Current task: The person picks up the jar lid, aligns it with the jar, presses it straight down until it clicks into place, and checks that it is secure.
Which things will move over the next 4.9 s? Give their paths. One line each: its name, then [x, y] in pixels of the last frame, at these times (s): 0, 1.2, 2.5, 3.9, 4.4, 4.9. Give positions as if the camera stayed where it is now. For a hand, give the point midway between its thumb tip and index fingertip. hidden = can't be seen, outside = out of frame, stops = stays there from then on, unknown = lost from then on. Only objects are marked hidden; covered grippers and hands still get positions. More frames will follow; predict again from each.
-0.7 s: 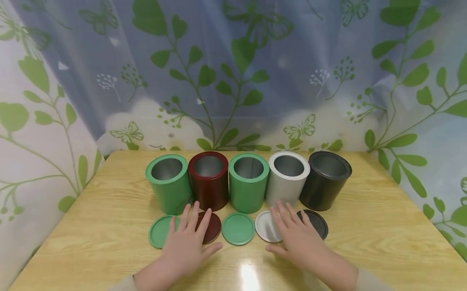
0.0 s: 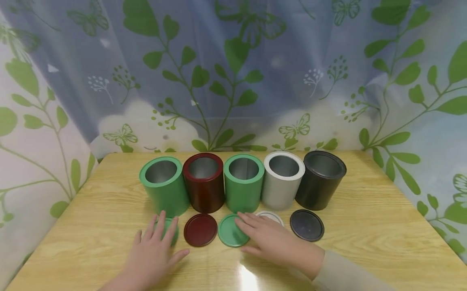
green round jar lid: [165, 231] [165, 231] [160, 234] [158, 223] [157, 213] [162, 200]
left hand: [186, 227] [167, 234] [168, 234] [166, 227] [163, 219] [168, 206]
right hand: [238, 229] [178, 234] [178, 234] [173, 222] [172, 214] [176, 203]

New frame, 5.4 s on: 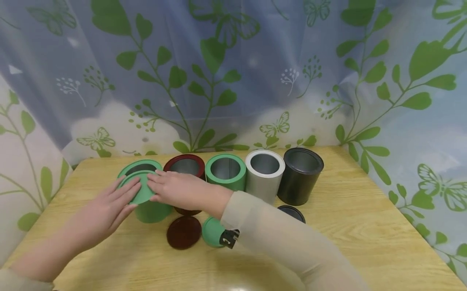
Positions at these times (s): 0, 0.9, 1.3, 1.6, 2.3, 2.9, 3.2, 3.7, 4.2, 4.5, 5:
green round jar lid: [139, 187] [140, 176] stops
left hand: [145, 194] [147, 184] [148, 181] [147, 179] [147, 179] [147, 178] [147, 177] [149, 178] [150, 177] [151, 175] [154, 188]
right hand: [154, 190] [151, 180] unknown

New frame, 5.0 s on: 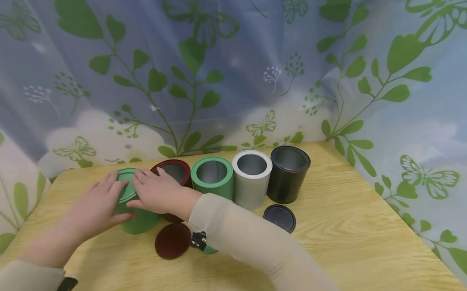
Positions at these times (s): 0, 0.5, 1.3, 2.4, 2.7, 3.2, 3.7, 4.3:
left hand: [137, 197] [137, 195] [139, 195] [141, 191] [134, 196] [132, 195] [128, 196] [141, 220]
right hand: [134, 189] [135, 189] [134, 190] [135, 189] [135, 190] [135, 189] [130, 192] [158, 212]

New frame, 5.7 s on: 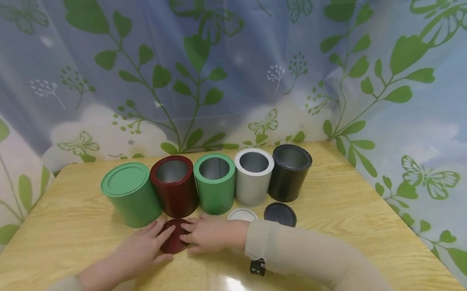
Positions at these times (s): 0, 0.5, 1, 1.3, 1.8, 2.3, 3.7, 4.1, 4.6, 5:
dark red round jar lid: [174, 235] [173, 239] [172, 237] [170, 230] [170, 226] [172, 218] [170, 189] [171, 181] [172, 171] [172, 170]
left hand: [177, 237] [177, 241] [178, 238] [178, 233] [180, 228] [181, 220] [178, 193] [178, 184] [176, 179] [176, 174]
right hand: [187, 240] [184, 239] [183, 237] [183, 231] [181, 227] [184, 219] [183, 192] [182, 183] [180, 175] [180, 172]

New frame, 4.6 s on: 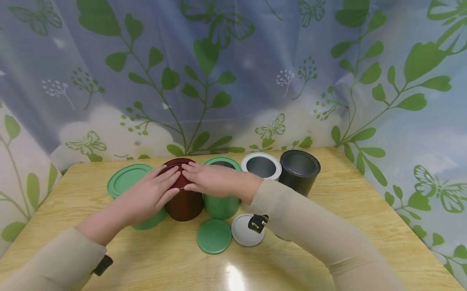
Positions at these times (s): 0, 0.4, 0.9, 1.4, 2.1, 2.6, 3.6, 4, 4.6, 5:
left hand: [183, 181] [183, 177] [183, 176] [183, 177] [185, 176] [184, 182] [181, 183] [180, 183] [185, 192] [183, 187]

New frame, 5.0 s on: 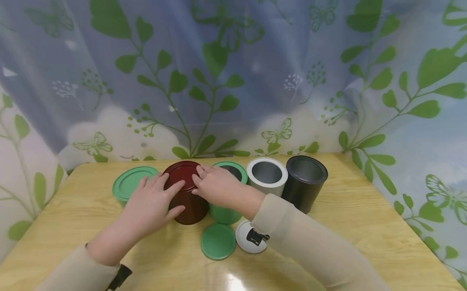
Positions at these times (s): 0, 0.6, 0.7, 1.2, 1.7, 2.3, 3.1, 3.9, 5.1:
left hand: [188, 190] [195, 183] [194, 183] [189, 185] [191, 185] [191, 187] [184, 190] [198, 220] [216, 242]
right hand: [196, 182] [196, 182] [195, 182] [193, 183] [192, 183] [196, 182] [196, 182] [216, 205] [227, 240]

